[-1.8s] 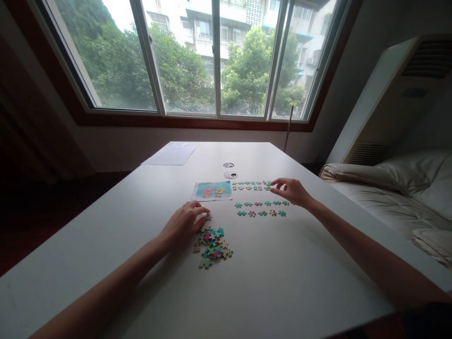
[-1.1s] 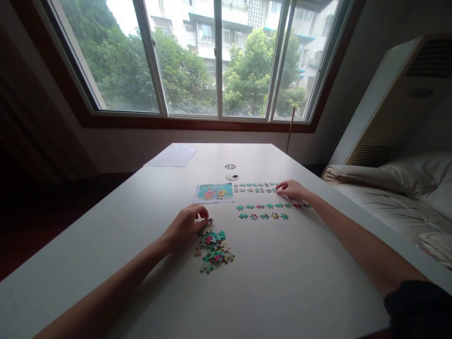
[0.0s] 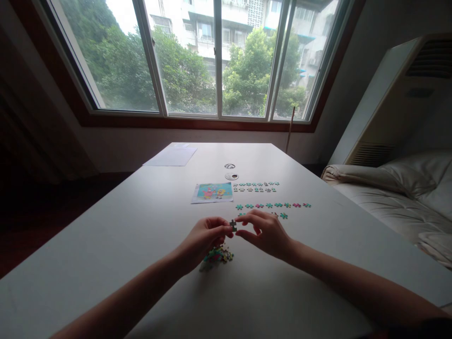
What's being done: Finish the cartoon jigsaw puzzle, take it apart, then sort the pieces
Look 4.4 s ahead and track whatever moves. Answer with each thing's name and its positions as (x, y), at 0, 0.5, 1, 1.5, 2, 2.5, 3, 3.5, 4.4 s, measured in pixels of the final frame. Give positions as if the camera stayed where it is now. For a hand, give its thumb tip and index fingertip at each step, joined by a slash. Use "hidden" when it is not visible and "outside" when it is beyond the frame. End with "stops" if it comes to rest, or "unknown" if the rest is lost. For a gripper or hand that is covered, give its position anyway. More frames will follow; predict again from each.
green patterned edge puzzle piece: (233, 225) (244, 210) (258, 202) (258, 202) (269, 185) (277, 190) stops
teal edge puzzle piece: hidden hidden hidden hidden (209, 230) (211, 220) (215, 219) (228, 227) (233, 219)
left hand: (233, 229)/(231, 231) (210, 215)/(210, 215) (207, 231)/(209, 230) (209, 232)/(210, 230) (209, 231)/(208, 231) (210, 221)/(212, 222) (214, 220)/(219, 218) (225, 230)/(229, 223) (222, 227)/(227, 210)
right hand: (238, 234)/(236, 222) (250, 218)/(248, 208) (262, 211)/(261, 201) (263, 210)/(261, 200) (271, 189)/(271, 183) (280, 190)/(280, 188) (274, 192)/(273, 190) (236, 230)/(236, 227) (243, 220)/(242, 221)

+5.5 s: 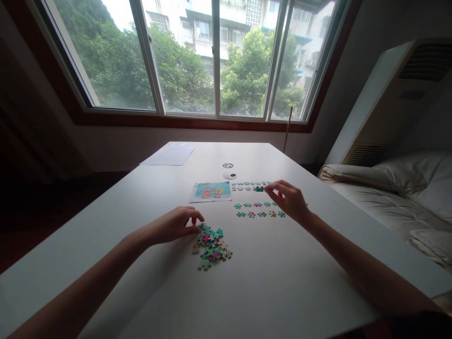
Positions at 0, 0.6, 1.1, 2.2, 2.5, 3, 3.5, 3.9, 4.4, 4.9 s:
teal edge puzzle piece: (259, 189) (283, 185) stops
teal puzzle piece: (202, 226) (202, 226) (201, 225) (237, 232) (238, 233) (238, 232) (252, 204) (251, 204) (291, 210) (294, 213)
left hand: (200, 229)/(204, 225) (202, 225)/(206, 224) (197, 226)/(205, 225) (234, 233)/(232, 234) (235, 236)/(232, 235) (234, 233)/(232, 233) (208, 227)/(211, 229) (205, 227)/(208, 227) (205, 227)/(209, 227) (203, 228)/(205, 227)
right hand: (268, 191)/(266, 191) (287, 185)/(286, 185) (285, 186)/(285, 186) (244, 236)/(242, 231) (244, 238)/(243, 235) (245, 234)/(242, 233) (261, 208)/(258, 207) (261, 208)/(258, 207) (297, 209)/(297, 211) (300, 213)/(300, 214)

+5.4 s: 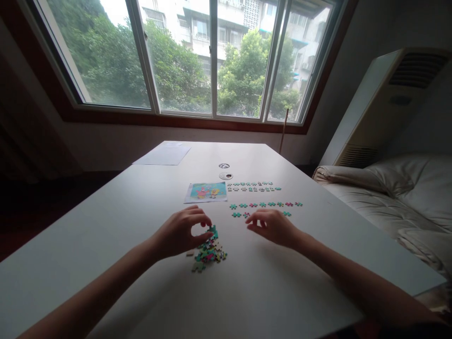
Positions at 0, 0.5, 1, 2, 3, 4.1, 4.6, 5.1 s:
teal-green edge puzzle piece: (213, 229) (229, 242) (229, 244) (255, 205) (231, 193) stops
left hand: (211, 233)/(210, 229) (224, 242)/(227, 242) (226, 239)/(223, 233) (205, 232)/(213, 233) (200, 228)/(206, 232) (204, 233)/(203, 238) (203, 239)/(203, 243) (211, 248)/(214, 242)
right hand: (251, 227)/(247, 226) (235, 245)/(234, 241) (234, 250)/(230, 240) (260, 212)/(260, 205) (231, 194)/(233, 192) (246, 231)/(244, 233) (241, 241)/(238, 243) (240, 242)/(238, 243)

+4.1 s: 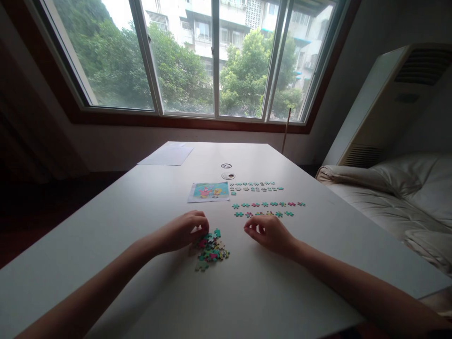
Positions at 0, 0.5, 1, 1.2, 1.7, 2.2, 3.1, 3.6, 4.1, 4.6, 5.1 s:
turquoise puzzle piece: hidden hidden (209, 241) (220, 235) (231, 241) (252, 213) (281, 211) (301, 216) stops
green multicolored puzzle piece: (201, 267) (201, 267) (201, 267) (201, 267) (201, 267) (201, 267) (201, 267) (203, 281) (214, 265) (224, 250) (228, 251)
left hand: (207, 231)/(206, 237) (207, 238)/(206, 241) (214, 247)/(217, 240) (221, 240)/(225, 233) (230, 246)/(233, 236) (205, 261)/(198, 263) (199, 279)/(200, 281) (201, 282)/(198, 281) (225, 268)/(223, 268) (228, 253)/(226, 249) (229, 247)/(225, 254)
right hand: (248, 230)/(246, 232) (243, 240)/(240, 242) (242, 241)/(240, 242) (241, 240)/(238, 241) (238, 240)/(236, 239) (261, 216)/(258, 215) (286, 211)/(286, 212) (305, 218)/(306, 218) (287, 211)/(285, 211) (237, 257)/(238, 250) (233, 258)/(232, 249)

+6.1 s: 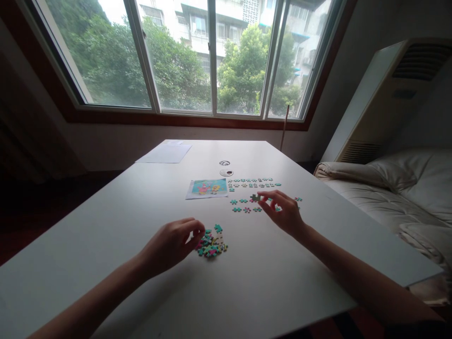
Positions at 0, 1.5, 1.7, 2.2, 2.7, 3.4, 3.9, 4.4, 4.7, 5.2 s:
green multicolored puzzle piece: (255, 198) (236, 190) stops
magenta puzzle piece: hidden (188, 242) (188, 242) (215, 235) (221, 237) (243, 204) (247, 201) (296, 203) (301, 206) (295, 207)
left hand: (199, 236)/(203, 238) (189, 245)/(191, 242) (188, 245)/(186, 244) (218, 235)/(211, 239) (224, 238)/(217, 242) (190, 240)/(187, 239) (182, 248)/(184, 243) (184, 247)/(182, 245) (184, 247)/(183, 244) (179, 246)/(180, 246)
right hand: (262, 203)/(259, 196) (243, 192)/(240, 189) (248, 204)/(245, 203) (239, 234)/(237, 233) (230, 241)/(229, 238) (253, 207)/(251, 207) (258, 204)/(257, 204) (299, 205)/(301, 206) (304, 207)/(306, 208) (302, 201)/(304, 204)

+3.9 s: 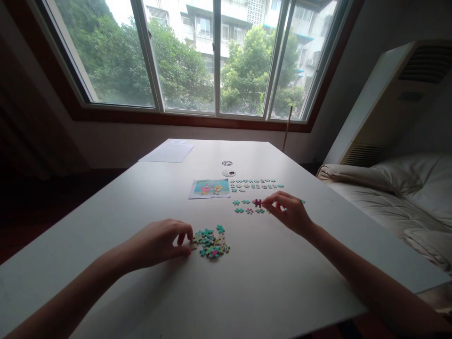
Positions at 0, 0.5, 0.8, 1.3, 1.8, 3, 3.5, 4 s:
magenta puzzle piece: (258, 202) (305, 206) (311, 208) (306, 210) stops
dark green and yellow puzzle piece: (194, 241) (194, 241) (194, 241) (190, 242) hidden (231, 238) (225, 229) (227, 231)
right hand: (266, 206)/(265, 206) (306, 208)/(308, 208) (312, 210)/(313, 211) (309, 204)/(311, 207) (300, 199)/(299, 200) (235, 241)/(236, 242) (231, 242)/(233, 224) (232, 243)/(231, 227)

